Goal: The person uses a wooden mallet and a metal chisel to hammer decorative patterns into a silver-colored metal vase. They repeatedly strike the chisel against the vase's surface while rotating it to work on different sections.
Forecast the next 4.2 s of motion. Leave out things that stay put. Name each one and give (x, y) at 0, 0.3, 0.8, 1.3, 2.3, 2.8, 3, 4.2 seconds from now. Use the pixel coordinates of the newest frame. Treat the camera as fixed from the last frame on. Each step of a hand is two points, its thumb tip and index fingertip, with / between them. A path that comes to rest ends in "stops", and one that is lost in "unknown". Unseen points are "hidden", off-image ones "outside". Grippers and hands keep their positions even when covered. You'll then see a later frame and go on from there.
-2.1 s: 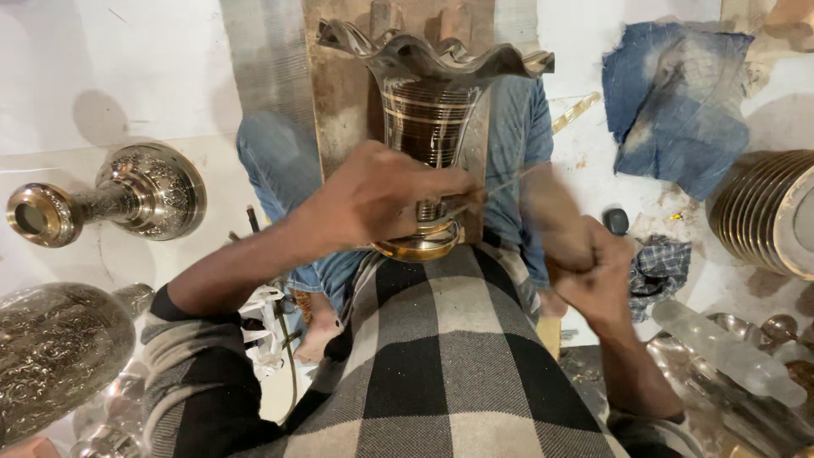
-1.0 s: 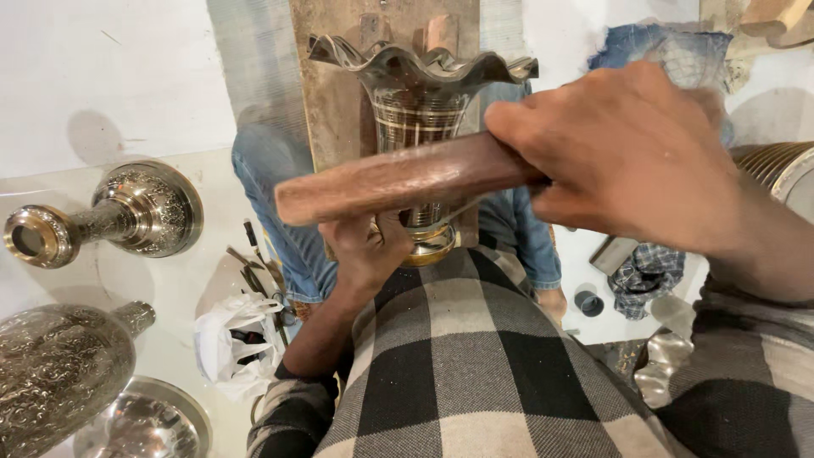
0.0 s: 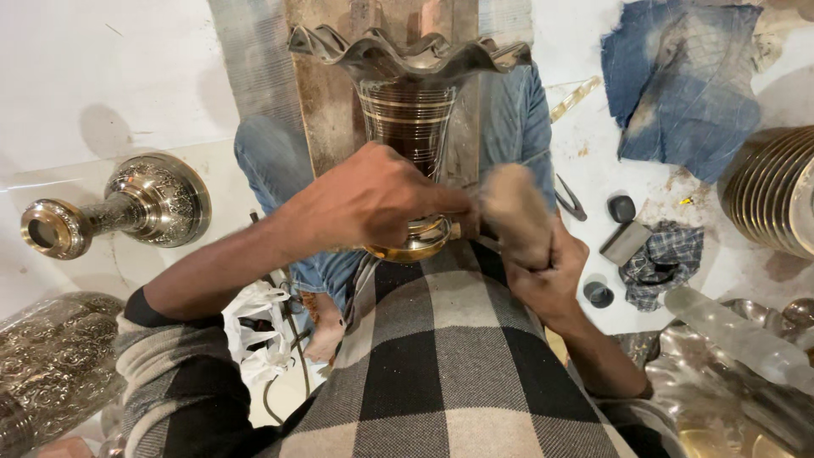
wooden stick mallet: (520, 223) (495, 233) (493, 290) (518, 205) (531, 221) (586, 138) (491, 153) (422, 106)
thin metal chisel: (455, 223) (446, 232) (432, 247) (451, 170) (457, 197) (420, 177) (394, 192) (404, 178)
left hand: (410, 197)/(469, 203) (404, 192)/(458, 205) (399, 199)/(447, 234) (415, 173)/(460, 150) (409, 193)/(463, 178) (387, 206)/(420, 157) (384, 198)/(400, 171) (388, 203)/(403, 161)
right hand: (503, 243)/(516, 237) (494, 247)/(514, 232) (498, 248)/(521, 251) (490, 224)/(506, 222) (506, 238)/(518, 231) (546, 195)/(556, 193) (563, 187)/(578, 160) (519, 152)/(534, 119)

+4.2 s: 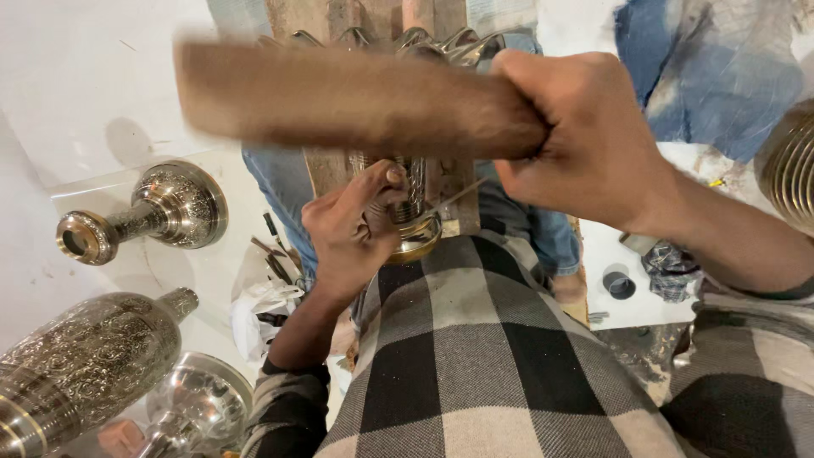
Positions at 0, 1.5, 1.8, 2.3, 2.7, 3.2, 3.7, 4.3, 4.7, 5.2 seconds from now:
wooden stick mallet: (394, 108) (510, 200) (505, 187) (519, 209) (515, 155) (458, 144) (390, 140) (418, 122) (475, 144) (481, 166)
thin metal chisel: (390, 181) (435, 176) (457, 179) (464, 190) (437, 164) (362, 222) (357, 216) (388, 206) (406, 200) (429, 192)
left hand: (376, 207)/(387, 164) (393, 197)/(434, 156) (401, 182)/(450, 161) (415, 165)/(462, 174) (388, 203)/(430, 152) (376, 213)/(378, 177) (374, 189)/(368, 176) (381, 211)/(391, 172) (403, 215)/(414, 167) (395, 216)/(416, 183)
right hand: (501, 151)/(513, 116) (499, 229)/(512, 221) (498, 222)/(514, 211) (523, 227)/(532, 222) (547, 203)/(553, 180) (538, 164)/(548, 129) (510, 166)/(510, 120) (528, 156)/(536, 118) (541, 181)/(541, 142) (528, 200)/(535, 174)

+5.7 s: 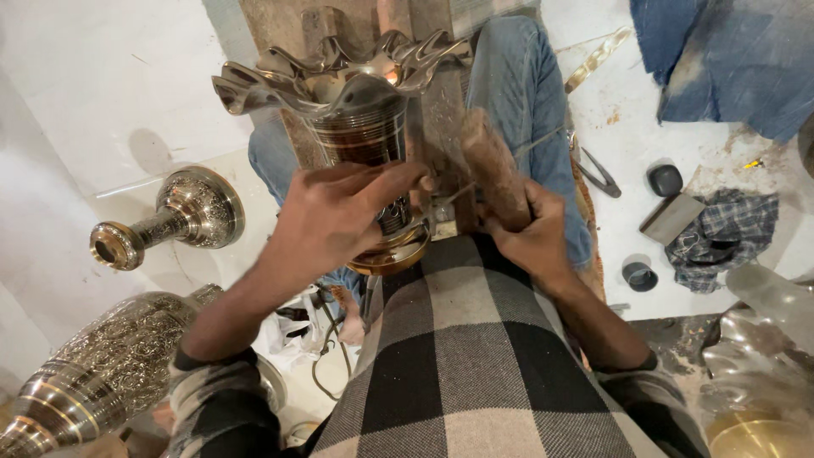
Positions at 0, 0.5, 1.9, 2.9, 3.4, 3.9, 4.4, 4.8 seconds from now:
wooden stick mallet: (496, 172) (552, 218) (453, 141) (404, 161) (424, 155) (467, 99) (446, 132) (363, 131)
thin metal chisel: (422, 186) (442, 207) (328, 233) (346, 236) (362, 234) (367, 167) (376, 168) (303, 190)
left hand: (373, 196)/(412, 163) (410, 180)/(463, 194) (350, 214)/(338, 190) (361, 214)/(362, 205) (374, 213)/(373, 183) (334, 206)/(355, 148) (343, 194)/(367, 145) (313, 194)/(292, 179)
right hand: (487, 216)/(489, 195) (497, 199)/(510, 201) (508, 168)/(501, 120) (452, 174)/(447, 132) (476, 175)/(472, 131) (458, 178)/(471, 123) (510, 181)/(465, 111) (483, 149)/(366, 114)

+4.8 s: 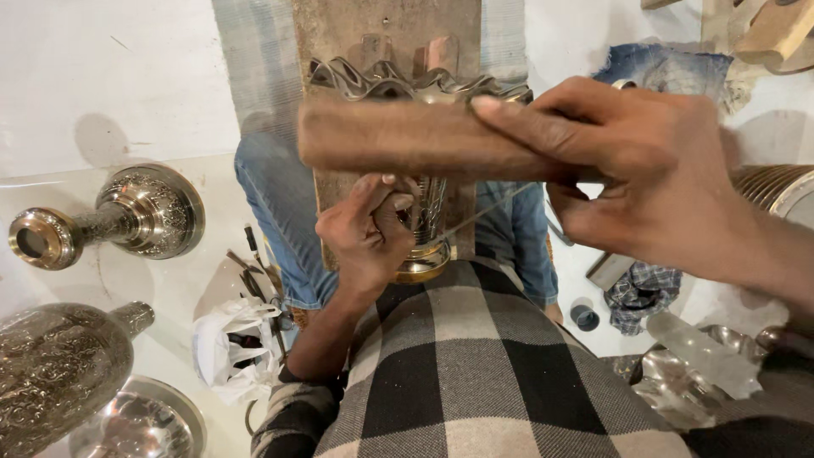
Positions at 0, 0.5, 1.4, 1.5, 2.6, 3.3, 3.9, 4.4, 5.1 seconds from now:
wooden stick mallet: (471, 140) (525, 158) (532, 192) (525, 192) (457, 136) (515, 168) (599, 52) (562, 225) (505, 189)
thin metal chisel: (384, 186) (373, 218) (398, 180) (401, 178) (412, 180) (384, 215) (330, 218) (371, 200) (364, 246)
metal vase with wavy rim: (420, 184) (420, 184) (420, 184) (420, 184) (420, 184) (420, 184) (414, 161) stops
left hand: (386, 192)/(383, 173) (387, 192)/(392, 174) (380, 214)/(408, 159) (379, 213)/(406, 155) (394, 197)/(413, 161) (394, 194)/(399, 182) (348, 223)/(330, 209) (385, 213)/(377, 189) (381, 216)/(387, 211)
right hand: (562, 168)/(492, 124) (573, 188)/(482, 130) (542, 245)/(557, 182) (532, 247)/(551, 182) (530, 187)/(490, 102) (547, 171)/(469, 145) (491, 99)/(518, 73) (487, 209)/(509, 188) (498, 192)/(436, 179)

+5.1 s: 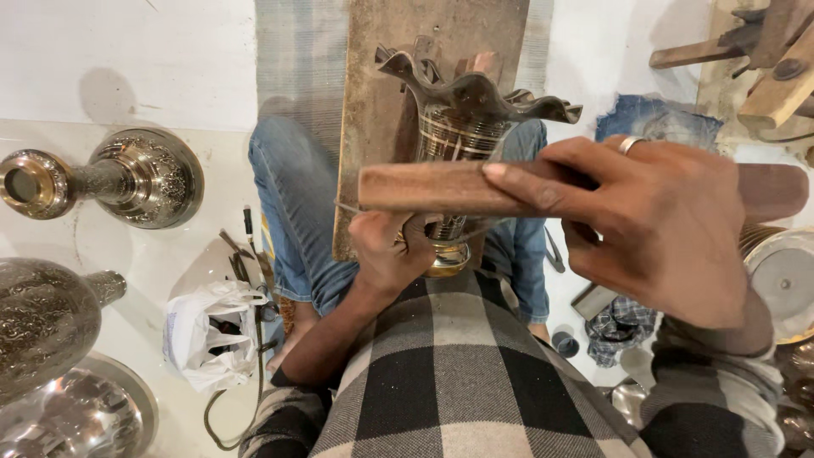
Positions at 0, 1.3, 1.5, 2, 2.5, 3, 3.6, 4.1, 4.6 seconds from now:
wooden stick mallet: (560, 191) (530, 253) (522, 257) (574, 318) (556, 283) (538, 244) (589, 237) (547, 256) (571, 278)
thin metal chisel: (402, 232) (486, 232) (488, 236) (492, 256) (481, 240) (467, 203) (483, 204) (493, 226) (493, 225)
left hand: (421, 207)/(430, 202) (445, 214)/(505, 221) (450, 211)/(504, 227) (455, 222)/(504, 243) (433, 213)/(495, 229) (441, 214)/(474, 185) (454, 216)/(486, 200) (452, 205)/(492, 213) (454, 205)/(506, 215)
right hand: (548, 195)/(503, 172) (518, 290)/(549, 253) (515, 298)/(542, 257) (542, 298)/(588, 299) (546, 296)/(567, 279) (533, 290)/(560, 241) (598, 282)/(622, 233) (545, 302)/(572, 263) (549, 289)/(585, 270)

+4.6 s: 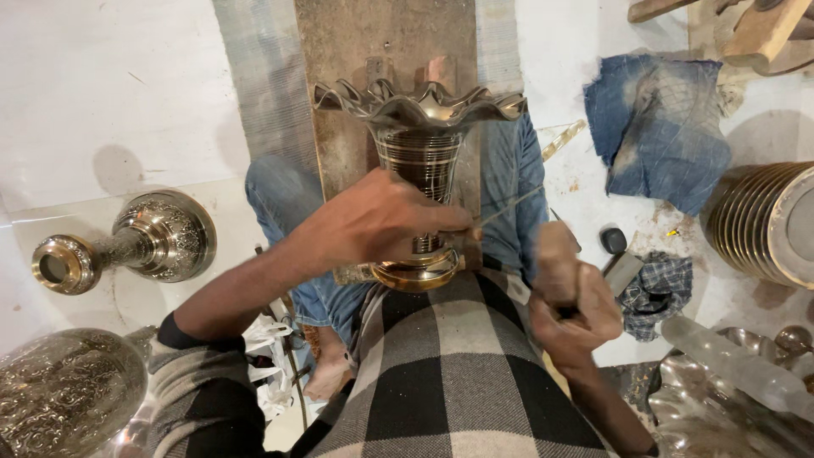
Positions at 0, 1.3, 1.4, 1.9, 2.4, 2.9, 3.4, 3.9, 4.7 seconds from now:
wooden stick mallet: (557, 267) (501, 223) (508, 210) (462, 162) (504, 160) (523, 195) (510, 174) (502, 167) (536, 174)
thin metal chisel: (463, 230) (389, 176) (395, 181) (375, 224) (409, 188) (441, 189) (419, 192) (432, 185) (431, 174)
left hand: (421, 217)/(472, 218) (395, 191)/(392, 163) (388, 186)/(390, 160) (385, 187)/(395, 175) (407, 218)/(418, 159) (406, 206)/(442, 171) (406, 225)/(428, 173) (399, 200)/(425, 166) (403, 192)/(431, 165)
right hand: (541, 281)/(566, 259) (486, 245)/(516, 200) (502, 241)/(526, 192) (547, 202)/(470, 147) (563, 202)/(533, 136) (561, 242)/(576, 180) (551, 206)/(531, 157) (539, 221)/(522, 156) (594, 226)/(594, 149)

